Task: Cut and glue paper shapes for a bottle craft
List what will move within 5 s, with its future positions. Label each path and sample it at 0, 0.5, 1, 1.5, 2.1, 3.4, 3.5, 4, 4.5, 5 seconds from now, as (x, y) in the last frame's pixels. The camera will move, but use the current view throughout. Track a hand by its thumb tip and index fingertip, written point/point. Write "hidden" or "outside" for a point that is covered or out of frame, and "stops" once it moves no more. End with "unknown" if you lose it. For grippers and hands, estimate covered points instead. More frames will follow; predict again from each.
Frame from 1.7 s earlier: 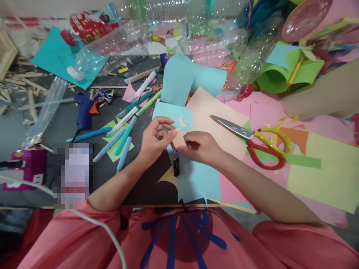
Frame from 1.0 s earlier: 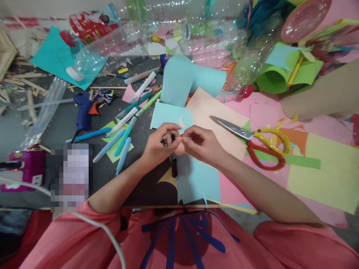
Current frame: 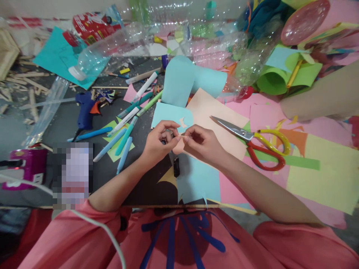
left hand: (182, 139)/(177, 129) (182, 138)/(177, 129) (182, 138)/(180, 141) (183, 139)/(180, 143) (180, 138)/(178, 141) (180, 137)/(177, 139) (180, 137)/(177, 139) (180, 139)/(178, 141) (177, 137)/(177, 139) (181, 134)/(174, 139)
right hand: (182, 138)/(185, 141) (182, 138)/(185, 140) (183, 139)/(186, 141) (182, 137)/(186, 141) (182, 138)/(185, 142) (190, 138)/(192, 140) (188, 139)/(190, 139) (185, 141)/(186, 143) (184, 140)/(187, 142) (185, 134)/(189, 138)

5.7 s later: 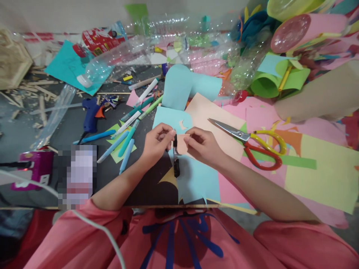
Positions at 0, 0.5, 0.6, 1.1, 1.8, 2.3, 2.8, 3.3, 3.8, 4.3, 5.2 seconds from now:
small rounded peach paper cutout: (182, 144) (187, 139) (187, 139) (174, 133) (148, 117) stops
large peach paper sheet: (214, 127) (214, 127) (214, 127) (214, 127) (207, 139) (206, 136) (203, 134) (201, 158) (189, 125) (194, 114) (188, 152)
scissors with red and yellow handles: (247, 137) (247, 137) (247, 137) (247, 137) (247, 137) (264, 140) stops
light blue arch-shaped paper cutout: (172, 119) (172, 119) (172, 119) (172, 119) (172, 120) (158, 113) (154, 113) stops
black pen: (176, 155) (176, 155) (176, 155) (176, 155) (176, 166) (165, 160) (166, 157) (166, 157) (166, 157) (166, 157) hidden
left hand: (179, 131)/(172, 136) (164, 123)/(157, 143) (174, 128)/(165, 139) (168, 128)/(165, 135) (186, 150)/(194, 141) (164, 134)/(176, 125) (176, 134)/(175, 128) (160, 116)/(157, 118) (159, 116)/(154, 112) (162, 123)/(159, 114) (167, 130)/(171, 123)
right hand: (181, 138)/(185, 142) (190, 130)/(191, 136) (189, 130)/(191, 136) (185, 133)/(184, 137) (203, 120)/(201, 122) (223, 113)/(219, 110) (219, 108)/(217, 112) (198, 131)/(200, 130) (212, 113)/(215, 112) (223, 105)/(216, 109) (206, 129)/(203, 124)

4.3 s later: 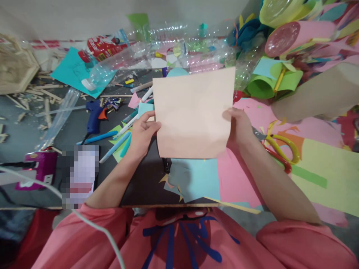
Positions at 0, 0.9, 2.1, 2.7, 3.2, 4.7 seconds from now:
large peach paper sheet: (194, 114) (189, 152) (188, 153) (192, 153) (192, 153) (189, 168)
left hand: (163, 124)/(160, 115) (167, 131)/(171, 123) (164, 133)/(168, 135) (167, 124)/(171, 123) (167, 123)/(171, 121) (174, 136)/(176, 128)
right hand: (221, 106)/(215, 109) (206, 129)/(203, 124) (182, 135)/(193, 139) (186, 132)/(195, 134) (186, 134)/(197, 133) (175, 134)/(180, 138)

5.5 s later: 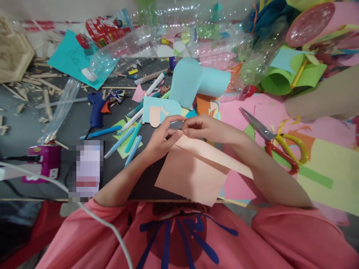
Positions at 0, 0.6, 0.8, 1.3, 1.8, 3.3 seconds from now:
large peach paper sheet: (195, 169) (195, 164) (195, 165) (192, 151) (191, 132) (207, 105)
left hand: (185, 132)/(185, 120) (184, 129)/(184, 124) (189, 130)/(176, 140) (174, 119)/(164, 132) (155, 107)/(150, 123) (180, 119)/(178, 130)
right hand: (182, 133)/(187, 138) (186, 131)/(193, 137) (185, 132)/(191, 138) (197, 124)/(203, 130) (226, 99)/(230, 108) (184, 116)/(184, 124)

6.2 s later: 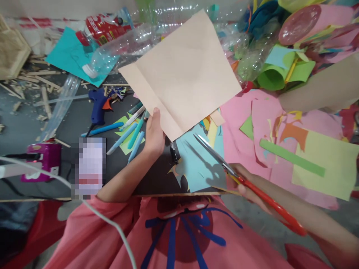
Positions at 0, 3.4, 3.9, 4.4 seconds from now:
large peach paper sheet: (181, 77) (191, 103) (192, 110) (193, 116)
scissors with red and yellow handles: (233, 172) (212, 169) (211, 171) (208, 168)
left hand: (156, 104)/(165, 105) (174, 114)/(173, 124) unknown
right hand: (234, 194)/(228, 184) (215, 184)/(207, 176) (221, 194)/(207, 182) (224, 191)/(206, 182)

